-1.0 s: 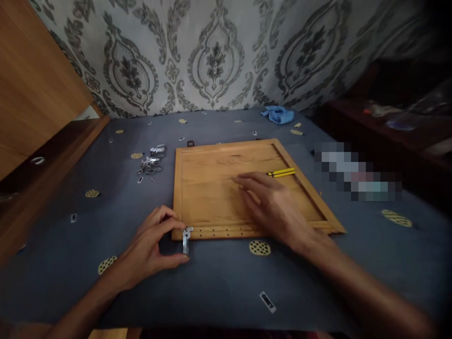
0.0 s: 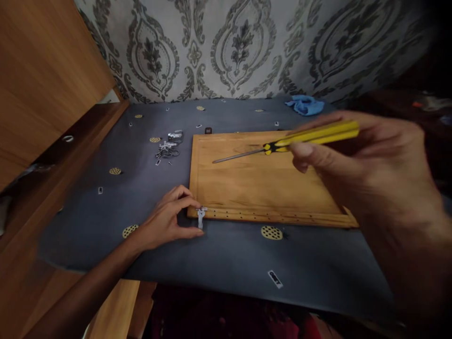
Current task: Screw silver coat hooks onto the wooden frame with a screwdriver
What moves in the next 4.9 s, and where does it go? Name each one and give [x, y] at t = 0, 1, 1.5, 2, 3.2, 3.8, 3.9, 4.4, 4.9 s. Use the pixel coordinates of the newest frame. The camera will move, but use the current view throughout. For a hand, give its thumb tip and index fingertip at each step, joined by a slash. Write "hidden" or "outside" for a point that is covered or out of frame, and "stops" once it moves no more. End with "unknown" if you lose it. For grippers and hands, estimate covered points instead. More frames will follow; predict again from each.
yellow and black screwdriver: [286, 144] [223, 177] [219, 181] [196, 180] [198, 178] [201, 179] [203, 179] [206, 179] [208, 181]
right hand: [288, 137]/[287, 142] [224, 170]/[229, 175] [215, 182]/[219, 182] [188, 189]/[196, 188] [188, 184]/[194, 185] [193, 185]/[203, 188] [191, 188]/[203, 186] [191, 192]/[207, 188] [192, 194]/[208, 192]

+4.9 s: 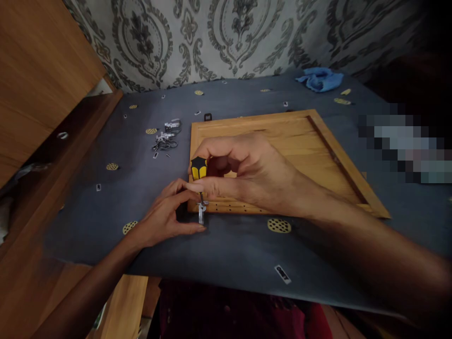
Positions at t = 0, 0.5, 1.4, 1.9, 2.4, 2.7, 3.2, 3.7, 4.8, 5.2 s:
right hand: [184, 191]/[204, 188] [185, 175]/[196, 170] [186, 178]/[196, 174] [188, 178]/[205, 175] [190, 184]/[204, 181] [195, 187]/[197, 188] [200, 190]/[204, 194] [193, 191]/[214, 190] unknown

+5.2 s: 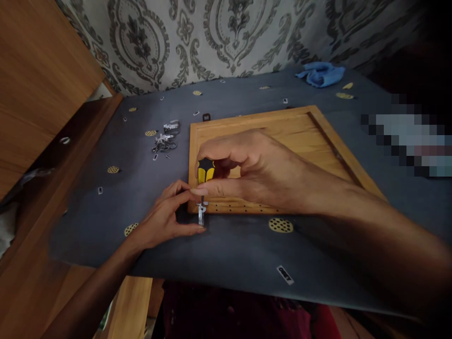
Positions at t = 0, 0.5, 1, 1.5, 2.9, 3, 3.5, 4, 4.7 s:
yellow and black screwdriver: [205, 178] [200, 179] [195, 176] [194, 175] [192, 175] [193, 175] [191, 179] [196, 172] [221, 160]
right hand: [194, 187]/[209, 190] [193, 191]/[195, 192] [185, 188]/[199, 182] [180, 185]/[208, 182] [182, 183]/[204, 180] [183, 185]/[205, 181] [187, 187]/[196, 192] [180, 178]/[210, 178] [210, 149]/[222, 154]

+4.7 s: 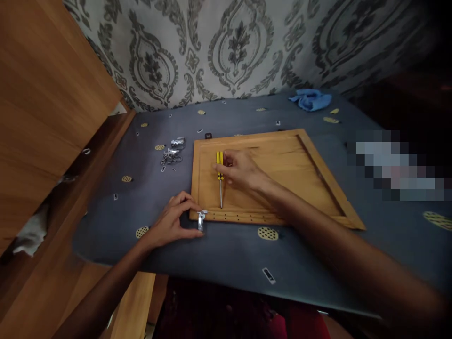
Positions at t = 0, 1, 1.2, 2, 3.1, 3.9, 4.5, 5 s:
left hand: [203, 232]/[201, 213] [203, 233]/[201, 212] [204, 233]/[201, 212] [204, 232]/[202, 213] [168, 166]/[172, 164] [171, 171]/[175, 171] [172, 175]/[172, 177] [200, 214]/[197, 218]
right hand: [211, 166]/[221, 170] [218, 225]/[198, 219] [219, 226]/[199, 219] [218, 229]/[201, 224] [219, 226]/[201, 223] [221, 224]/[201, 223] [221, 226]/[202, 222] [216, 228]/[202, 223]

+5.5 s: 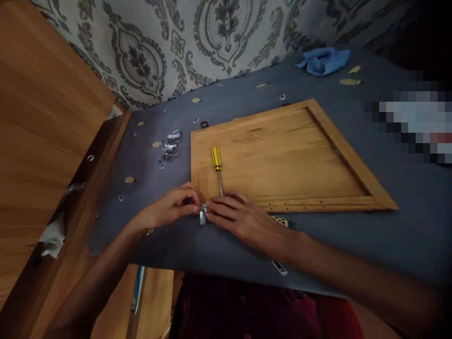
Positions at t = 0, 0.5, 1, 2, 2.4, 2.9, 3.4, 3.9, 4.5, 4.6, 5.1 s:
left hand: [201, 207]/[197, 211] [203, 209]/[198, 211] [203, 209]/[198, 211] [205, 210]/[198, 211] [203, 210]/[198, 209] [210, 230]/[204, 204] [208, 227]/[203, 206] [207, 226]/[202, 207] [208, 225]/[201, 212] stops
right hand: [218, 221]/[203, 218] [216, 223]/[204, 218] [216, 223]/[204, 217] [217, 223]/[204, 216] [217, 222]/[204, 217] [217, 223]/[203, 218] [222, 218]/[202, 218] [210, 208]/[193, 206] [203, 214]/[192, 212] [204, 214]/[191, 212] [208, 216]/[202, 216]

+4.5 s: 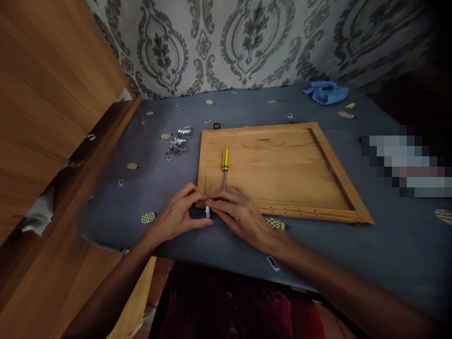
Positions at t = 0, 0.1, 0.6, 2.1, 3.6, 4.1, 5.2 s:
left hand: [213, 219]/[207, 206] [213, 219]/[208, 206] [213, 219]/[208, 205] [213, 219]/[211, 201] [203, 220]/[203, 217] [201, 217]/[203, 221] [188, 204]/[193, 204]
right hand: [211, 207]/[200, 204] [211, 207]/[199, 204] [216, 210]/[208, 209] [219, 211]/[210, 210] [219, 212]/[209, 210] [218, 212]/[205, 210] [216, 212]/[209, 210]

